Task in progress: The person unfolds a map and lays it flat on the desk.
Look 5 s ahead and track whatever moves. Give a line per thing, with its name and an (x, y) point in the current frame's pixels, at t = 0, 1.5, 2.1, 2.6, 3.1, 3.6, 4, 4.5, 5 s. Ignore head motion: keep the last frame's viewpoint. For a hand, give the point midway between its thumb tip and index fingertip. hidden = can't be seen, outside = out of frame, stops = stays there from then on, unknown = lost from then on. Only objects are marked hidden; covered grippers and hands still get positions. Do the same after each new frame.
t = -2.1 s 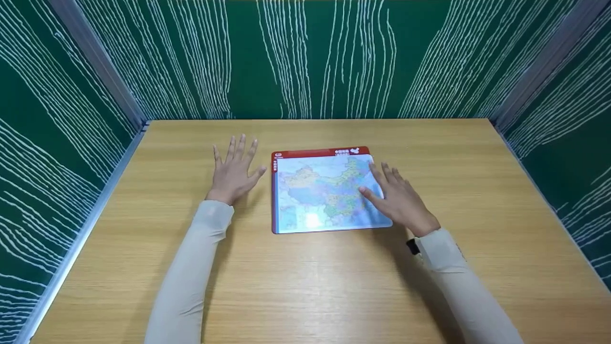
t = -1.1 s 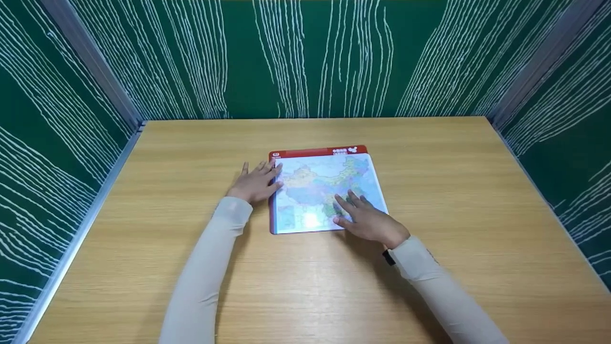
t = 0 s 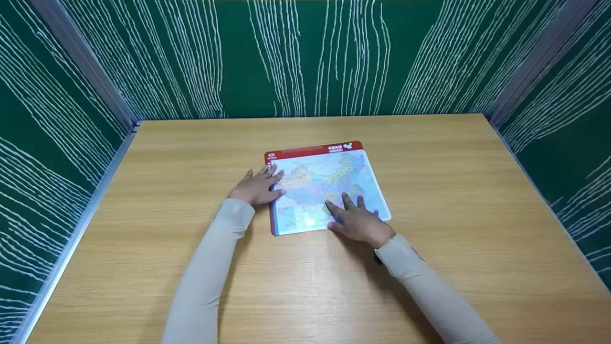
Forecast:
right hand: (339, 211) (345, 210) (348, 209) (353, 207) (356, 204) stops

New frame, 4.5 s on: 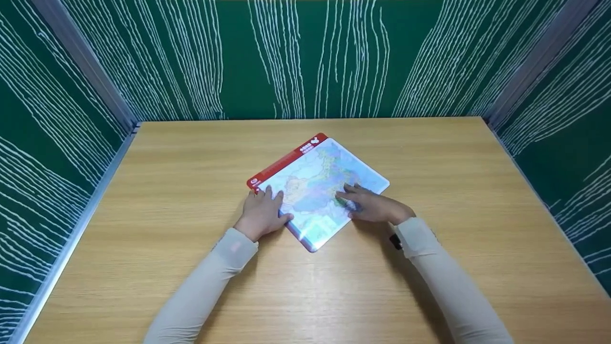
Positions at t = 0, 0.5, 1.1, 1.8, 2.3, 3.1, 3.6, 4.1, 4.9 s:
right hand: (355, 202) (352, 203) (347, 213) (347, 208) (349, 209) (353, 204) (354, 202) unknown

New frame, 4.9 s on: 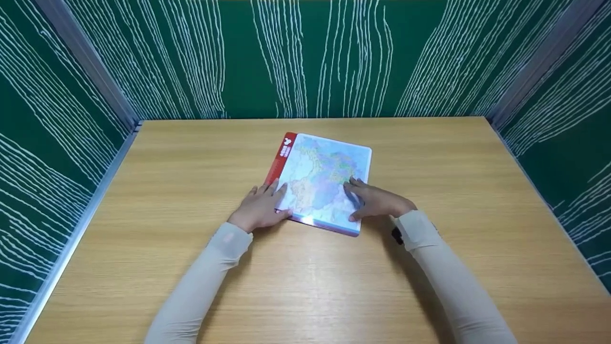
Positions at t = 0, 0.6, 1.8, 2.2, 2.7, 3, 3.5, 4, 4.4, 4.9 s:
right hand: (356, 198) (349, 203) (350, 203) (351, 203) (351, 202) (351, 199) (368, 170) (381, 168) (380, 170) (377, 174)

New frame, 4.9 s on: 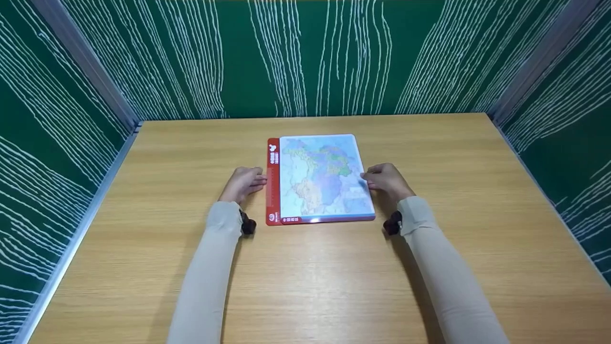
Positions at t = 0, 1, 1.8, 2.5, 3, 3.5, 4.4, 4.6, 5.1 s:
left hand: (274, 169) (281, 179) (281, 180) (282, 183) (281, 181) (279, 181) (272, 182) stops

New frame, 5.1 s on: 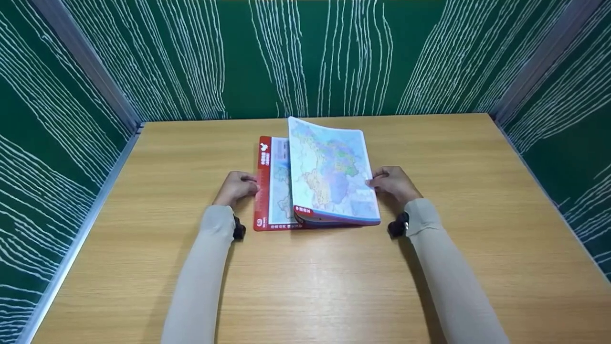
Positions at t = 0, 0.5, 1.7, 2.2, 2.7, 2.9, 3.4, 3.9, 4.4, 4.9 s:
left hand: (270, 183) (267, 183) (261, 184) (257, 184) (254, 184) (253, 184) (250, 184) (246, 184) (240, 185) (232, 185)
right hand: (381, 180) (383, 180) (389, 181) (392, 181) (394, 182) (395, 181) (401, 181) (403, 182) (405, 181) (410, 182)

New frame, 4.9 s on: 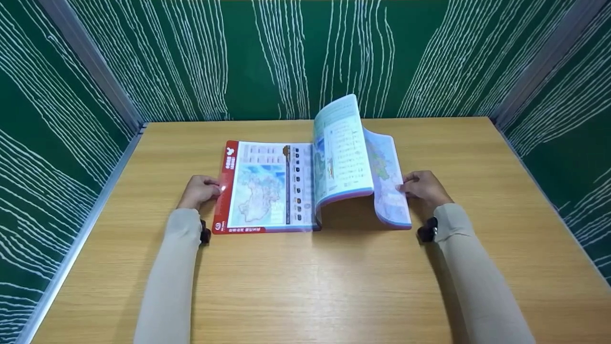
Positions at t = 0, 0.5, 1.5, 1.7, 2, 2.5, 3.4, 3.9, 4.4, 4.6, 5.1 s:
folding map with red border: (325, 171) (326, 172) (324, 175) (324, 175) (322, 175) (321, 177) (321, 179) stops
left hand: (233, 186) (228, 187) (217, 188) (216, 187) (213, 188) (207, 188) (201, 187) (199, 188) stops
right hand: (410, 185) (417, 185) (427, 185) (428, 185) (431, 185) (434, 183) (443, 183) (450, 184) (453, 184) stops

